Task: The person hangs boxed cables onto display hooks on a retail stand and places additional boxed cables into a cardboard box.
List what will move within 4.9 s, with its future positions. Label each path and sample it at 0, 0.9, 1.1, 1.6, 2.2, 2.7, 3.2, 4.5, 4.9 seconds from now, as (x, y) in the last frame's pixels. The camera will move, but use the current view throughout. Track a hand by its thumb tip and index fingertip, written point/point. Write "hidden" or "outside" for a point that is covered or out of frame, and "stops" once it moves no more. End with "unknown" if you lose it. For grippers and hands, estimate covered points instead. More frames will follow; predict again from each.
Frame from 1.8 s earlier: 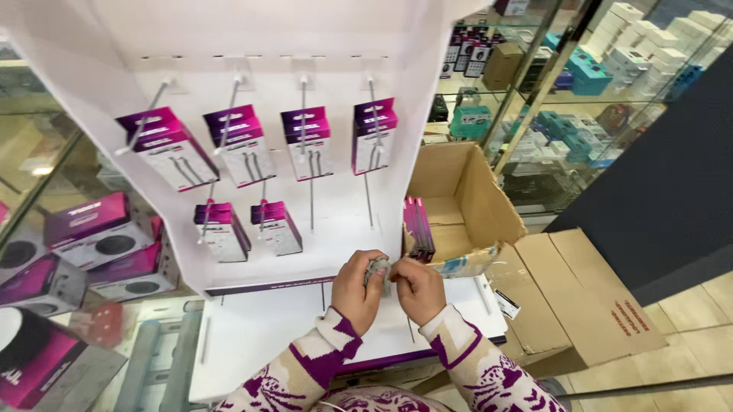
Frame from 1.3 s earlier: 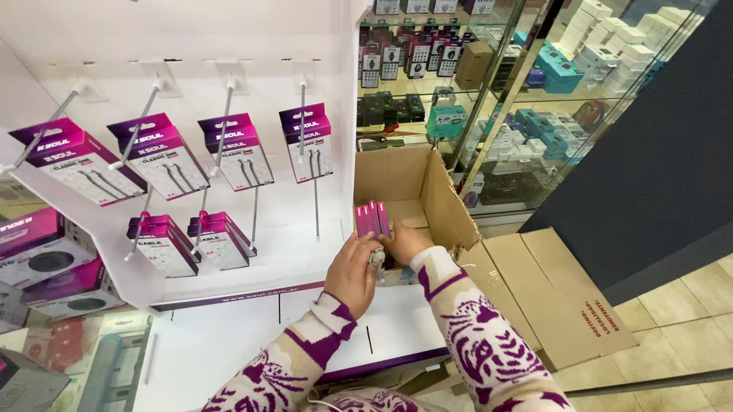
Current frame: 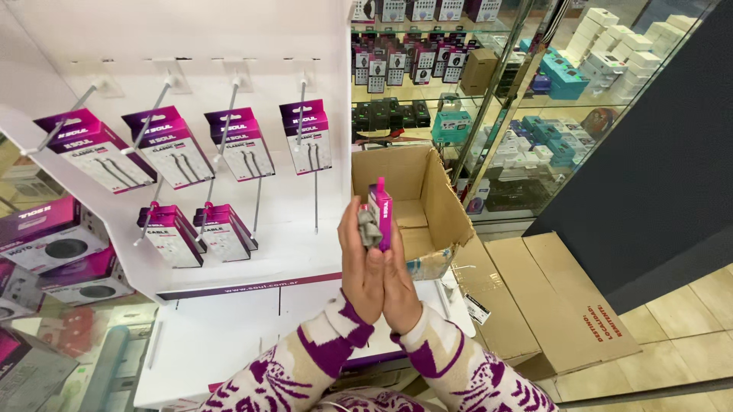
gray cleaning cloth: (369, 227) (270, 274) (259, 275) (230, 277) (211, 275) (243, 314) (170, 294) (198, 295) (252, 282)
white and magenta cable box: (383, 222) (231, 270) (237, 285) (241, 258) (234, 264) (231, 274) (262, 281) (258, 226) (269, 217)
left hand: (376, 247)/(355, 204) (255, 251)/(256, 245) (252, 261)/(260, 258) (236, 285)/(230, 266) (224, 280)/(220, 258) (253, 302)/(246, 287) (182, 275)/(175, 267) (212, 289)/(204, 277) (262, 282)/(260, 270)
right hand: (387, 252)/(384, 211) (249, 285)/(272, 228) (255, 276)/(268, 243) (261, 276)/(274, 250) (255, 258)/(253, 233) (243, 283)/(229, 257) (279, 261)/(278, 247) (268, 213)/(269, 206) (284, 278)/(301, 235)

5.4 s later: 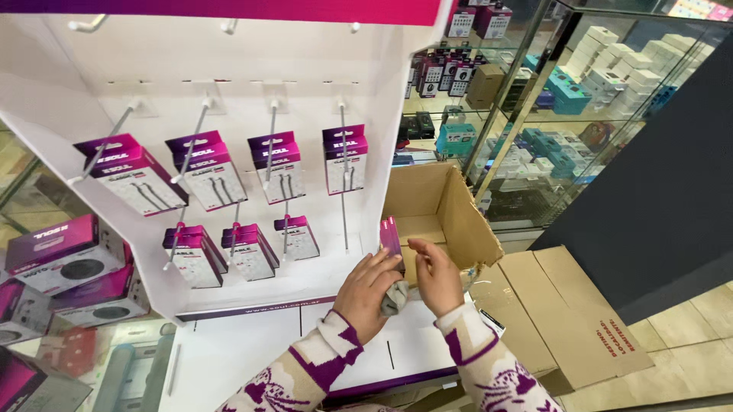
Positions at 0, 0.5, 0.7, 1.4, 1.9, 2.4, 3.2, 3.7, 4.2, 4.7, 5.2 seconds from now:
gray cleaning cloth: (395, 298) (392, 292) (393, 290) (377, 281) (364, 277) (250, 262) (300, 292) (249, 277) (274, 299) (230, 298) (240, 303)
white and magenta cable box: (393, 238) (395, 239) (395, 239) (421, 235) (354, 257) (297, 290) (271, 303) (280, 283) (298, 311) (298, 302) (296, 252)
left hand: (389, 306)/(401, 280) (395, 295)/(397, 275) (395, 295)/(398, 274) (386, 281)/(376, 269) (351, 283)/(356, 266) (245, 259)/(242, 250) (222, 270)/(266, 272) (253, 276)/(256, 263) (288, 302)/(268, 271) (243, 300)/(226, 278) (248, 305)/(234, 281)
right hand: (421, 256)/(409, 243) (390, 259)/(401, 263) (390, 260)/(404, 258) (440, 257)/(447, 230) (371, 304)/(369, 281) (311, 328)/(309, 290) (284, 323)/(278, 341) (295, 304)/(313, 315) (305, 297)/(302, 289) (307, 293)/(302, 285) (302, 253)/(314, 245)

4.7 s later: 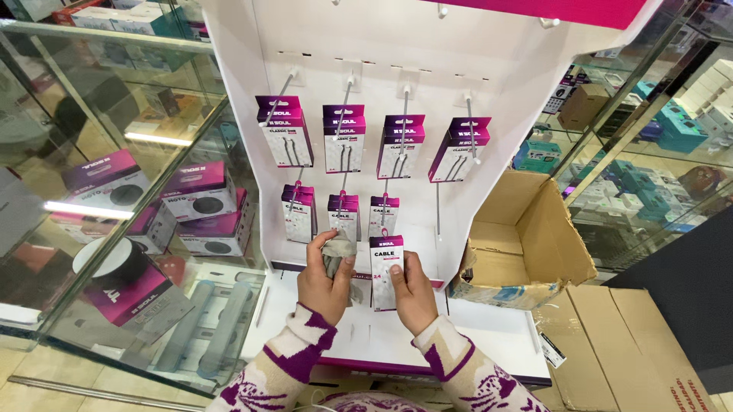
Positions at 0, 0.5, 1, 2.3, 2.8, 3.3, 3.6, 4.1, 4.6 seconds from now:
gray cleaning cloth: (338, 253) (344, 260) (392, 266) (470, 276) (486, 269) (452, 226) (419, 246) (405, 236) (413, 234)
white and magenta cable box: (387, 272) (385, 230) (383, 219) stops
white and magenta cable box: hidden hidden hidden (476, 239) (524, 258) (452, 268) (426, 249) (422, 269) (417, 262)
left hand: (350, 257)/(337, 235) (351, 263)/(341, 239) (395, 277)/(394, 247) (466, 281)/(478, 264) (480, 274)/(494, 253) (452, 234)/(436, 189) (437, 261)/(406, 219) (412, 249)/(411, 210) (415, 251)/(406, 204)
right hand: (396, 267)/(391, 259) (390, 232)/(401, 227) (412, 282)/(409, 265) (491, 257)/(505, 234) (517, 284)/(529, 252) (470, 307)/(459, 264) (443, 291)/(434, 253) (429, 278)/(449, 239) (426, 274)/(421, 240)

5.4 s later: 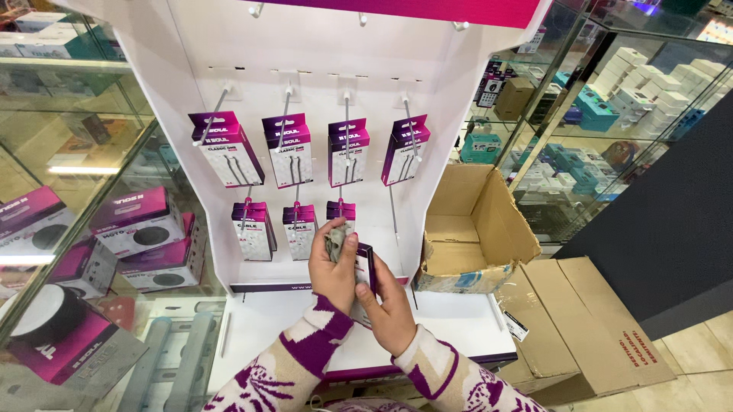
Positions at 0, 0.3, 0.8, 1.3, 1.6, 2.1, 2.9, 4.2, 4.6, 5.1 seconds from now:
gray cleaning cloth: (338, 241) (341, 255) (337, 260) (340, 263) (344, 266) (354, 268) (429, 265) (438, 245) (424, 256) (362, 231)
white and magenta cable box: (363, 276) (375, 287) (392, 278) (388, 256) (384, 219) stops
white and magenta cable box: hidden hidden hidden hidden hidden hidden (422, 229) (472, 224) (430, 238) (374, 248)
left hand: (352, 235)/(343, 222) (356, 247)/(356, 246) (341, 245)/(347, 245) (348, 250)/(353, 249) (351, 254)/(356, 254) (367, 259)/(371, 257) (435, 274)/(438, 252) (444, 251)/(434, 228) (428, 264)/(408, 226) (382, 244)/(339, 212)
right hand: (358, 284)/(364, 246) (379, 274)/(378, 257) (404, 268)/(415, 245) (399, 255)/(400, 244) (385, 252)/(389, 220) (385, 258)/(389, 224) (430, 256)/(425, 240) (480, 249)/(495, 218) (451, 272)/(441, 241) (382, 292)/(384, 255)

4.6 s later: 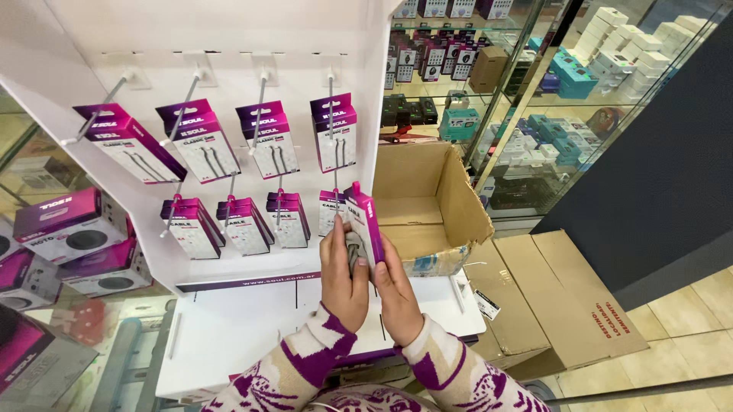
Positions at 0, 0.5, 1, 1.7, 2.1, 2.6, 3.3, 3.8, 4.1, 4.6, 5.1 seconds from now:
gray cleaning cloth: (354, 248) (277, 228) (240, 246) (261, 254) (269, 260) (276, 269) (266, 277) (264, 280) (260, 281) (250, 293) (229, 320)
white and magenta cable box: (365, 228) (297, 245) (282, 272) (295, 268) (294, 275) (330, 278) (334, 254) (334, 236) (332, 212) (330, 216) (318, 216)
left hand: (359, 257)/(335, 218) (296, 241)/(252, 208) (281, 242)/(266, 220) (308, 271)/(294, 231) (303, 260)/(290, 270) (286, 261)/(284, 285) (277, 270)/(282, 278) (277, 272)/(281, 281) (272, 274)/(276, 286) (262, 283)/(257, 303) (222, 301)/(238, 278)
right hand: (379, 265)/(376, 230) (312, 289)/(312, 250) (289, 304)/(291, 266) (308, 285)/(304, 276) (304, 288)/(320, 264) (337, 261)/(349, 230) (343, 261)/(362, 220) (315, 271)/(321, 231) (313, 253)/(320, 209) (316, 264)/(322, 223) (352, 251)/(325, 235)

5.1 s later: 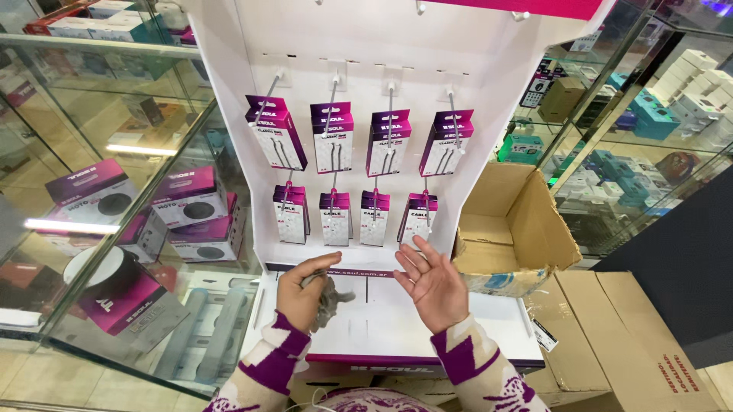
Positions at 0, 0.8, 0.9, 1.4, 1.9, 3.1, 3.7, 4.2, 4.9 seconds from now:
gray cleaning cloth: (329, 300) (292, 310) (291, 310) (291, 311) (295, 309) (293, 309) (302, 308) (292, 308) (286, 296)
left hand: (322, 281)/(341, 263) (278, 277)/(271, 233) (278, 277)/(272, 233) (277, 278)/(275, 233) (282, 278)/(276, 230) (281, 271)/(278, 233) (290, 269)/(289, 253) (287, 270)/(295, 266) (303, 323)/(305, 291)
right hand: (445, 254)/(416, 237) (489, 262)/(424, 236) (489, 262)/(423, 236) (488, 262)/(427, 236) (486, 262)/(425, 237) (479, 264)/(424, 241) (477, 261)/(422, 241) (470, 260)/(418, 243) (310, 284)/(302, 277)

